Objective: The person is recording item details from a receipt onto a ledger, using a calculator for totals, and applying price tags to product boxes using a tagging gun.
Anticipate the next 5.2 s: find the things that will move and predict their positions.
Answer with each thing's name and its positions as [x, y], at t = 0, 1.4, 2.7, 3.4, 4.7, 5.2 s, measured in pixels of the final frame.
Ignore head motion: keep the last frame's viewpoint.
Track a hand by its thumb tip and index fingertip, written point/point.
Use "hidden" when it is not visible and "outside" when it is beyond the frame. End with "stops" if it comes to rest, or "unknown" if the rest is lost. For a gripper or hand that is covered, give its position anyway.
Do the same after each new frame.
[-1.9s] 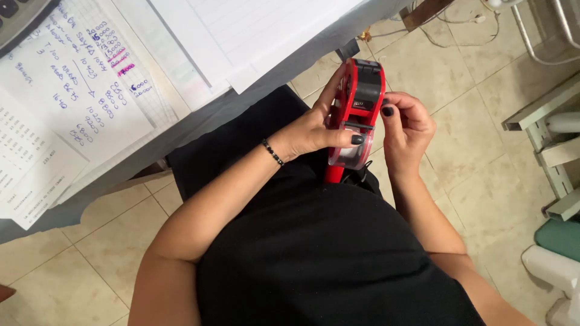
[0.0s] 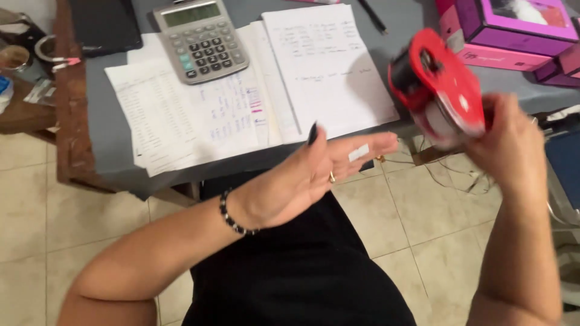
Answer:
red price tagging gun: [439, 88] [436, 52] stops
small white price sticker: [359, 152] outside hidden outside hidden hidden
left hand: [318, 130]/[391, 139] outside outside/[295, 1] [290, 0]/outside outside outside
right hand: [460, 141]/[483, 108] outside outside outside [276, 59]/[275, 57] [288, 54]/[303, 63]

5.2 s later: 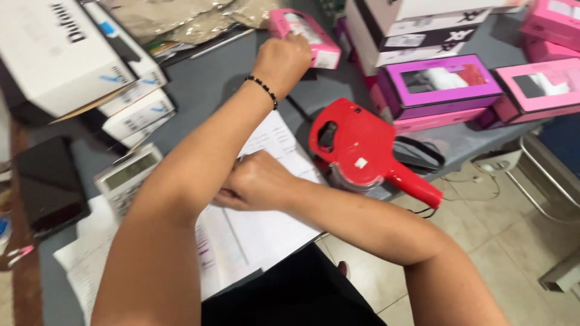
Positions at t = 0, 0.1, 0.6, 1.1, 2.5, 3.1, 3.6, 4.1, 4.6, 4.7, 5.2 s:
pink window box: [305, 37] [304, 33] [294, 63] stops
purple window box: [440, 85] [440, 85] [440, 85] [438, 92] [214, 116] [221, 118] [223, 119] [211, 133] stops
black pen: [300, 109] [300, 109] [300, 109] [300, 109] [300, 109] [300, 109] [300, 109] [282, 92] [310, 135] [325, 156] [324, 171]
left hand: [290, 53]/[293, 52] [292, 57]/[295, 44] [381, 61]/[369, 59] [389, 104]/[400, 104] [187, 133]/[199, 124] [192, 127]/[205, 131] [203, 139]/[219, 125] [254, 288]/[247, 230] [251, 287]/[245, 233] [253, 287]/[247, 234] [247, 285]/[243, 233]
right hand: [212, 188]/[230, 189] [215, 189]/[233, 191] [210, 246]/[194, 207] [412, 268]/[435, 270] [255, 195]/[250, 171] [249, 264]/[238, 203] [253, 260]/[240, 200] [298, 114]/[302, 91] unknown

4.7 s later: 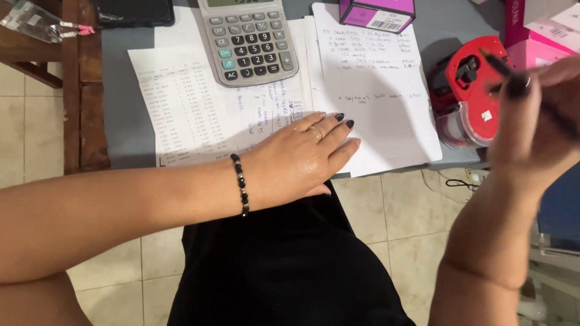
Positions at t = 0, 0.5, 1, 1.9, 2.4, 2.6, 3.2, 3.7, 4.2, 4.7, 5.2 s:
black pen: [535, 95] [476, 111] [473, 130] [426, 151] [497, 105] outside outside outside outside outside outside
printed receipt: [177, 104] [177, 104] [177, 104] [192, 127] [407, 21] outside outside outside outside outside outside
left hand: [327, 194]/[355, 141] [328, 191]/[356, 140] [318, 198]/[348, 170] [242, 201]/[238, 175] [389, 134]/[412, 132] [383, 48]/[404, 3] outside outside outside outside outside
right hand: [522, 70]/[517, 73] [456, 97]/[468, 82] [445, 113]/[458, 95] [401, 124]/[410, 105] [447, 83]/[368, 58] outside outside outside stops

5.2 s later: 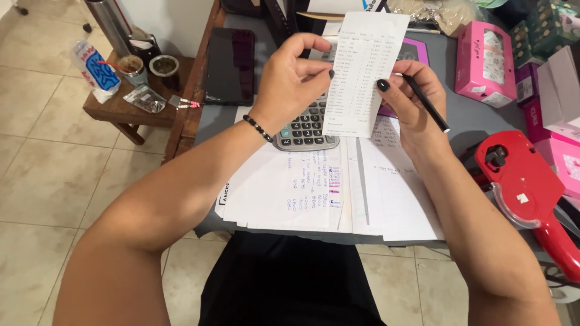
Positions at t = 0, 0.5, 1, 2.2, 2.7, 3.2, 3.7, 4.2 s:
printed receipt: [363, 75] [357, 82] [354, 84] [366, 73] [368, 70] [365, 63] [370, 60] [372, 61]
left hand: [330, 75]/[327, 53] [325, 60]/[320, 38] [325, 59]/[320, 34] [334, 71]/[333, 44] [336, 77]/[335, 54] [336, 71]/[331, 49] [333, 76]/[333, 52] [335, 83]/[335, 61]
right hand: [382, 84]/[393, 70] [376, 89]/[386, 74] [372, 92]/[383, 76] [384, 82]/[398, 67] [387, 80]/[401, 65] [385, 81]/[399, 65] [389, 78]/[405, 63] [391, 77]/[407, 63]

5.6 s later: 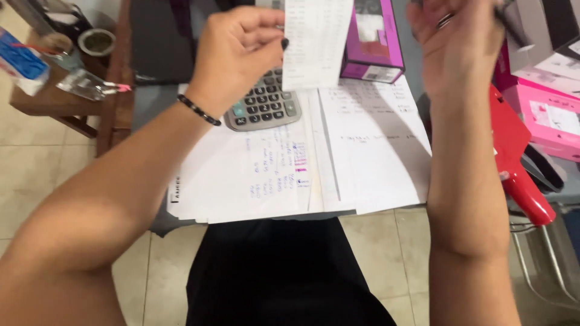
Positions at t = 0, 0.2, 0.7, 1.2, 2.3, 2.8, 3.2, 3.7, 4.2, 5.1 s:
black pen: [512, 29] [506, 27] [407, 51] [399, 55] [393, 58] [393, 59] [391, 62] [389, 63] [386, 66] [382, 72]
printed receipt: [316, 38] [316, 40] [328, 33] [330, 24] [324, 34] [323, 36] [320, 39] [319, 42] [314, 45] [313, 55]
left hand: [290, 42]/[293, 20] [287, 39]/[300, 18] [299, 52]/[299, 11] [292, 45]/[295, 12] [286, 35]/[288, 6] [283, 30]/[285, 3] [280, 27]/outside [279, 25]/outside [273, 21]/outside [276, 14]/outside
right hand: outside outside [346, 42]/[357, 13] [341, 45]/[351, 19] [336, 54]/[343, 21] [335, 56]/[343, 25] [334, 59]/[342, 26] [332, 62]/[339, 29] [328, 66]/[335, 33] [325, 72]/[331, 43]

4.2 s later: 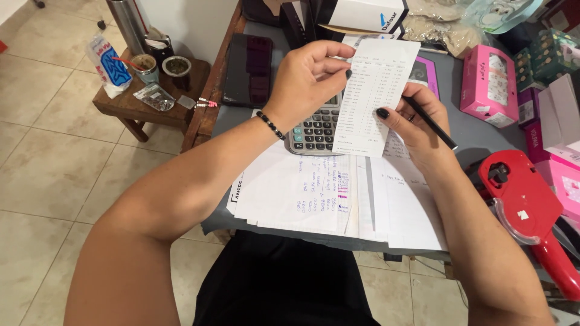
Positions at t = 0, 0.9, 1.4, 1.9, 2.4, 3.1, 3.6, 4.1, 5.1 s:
black pen: [430, 122] [427, 126] [440, 120] [448, 115] [450, 115] [447, 115] [451, 112] [455, 112] [448, 115]
printed receipt: [373, 97] [371, 104] [384, 88] [395, 79] [398, 74] [398, 77] [393, 82] [392, 89] [395, 81]
left hand: [346, 75]/[353, 55] [350, 70]/[352, 52] [354, 86]/[359, 64] [357, 100]/[362, 83] stops
right hand: [381, 114]/[390, 91] [377, 118]/[386, 98] [392, 108]/[403, 87] [400, 100]/[413, 83] [404, 95]/[419, 78] [404, 95]/[419, 80] [406, 90]/[419, 76] [409, 91]/[426, 76] [404, 94]/[415, 77]

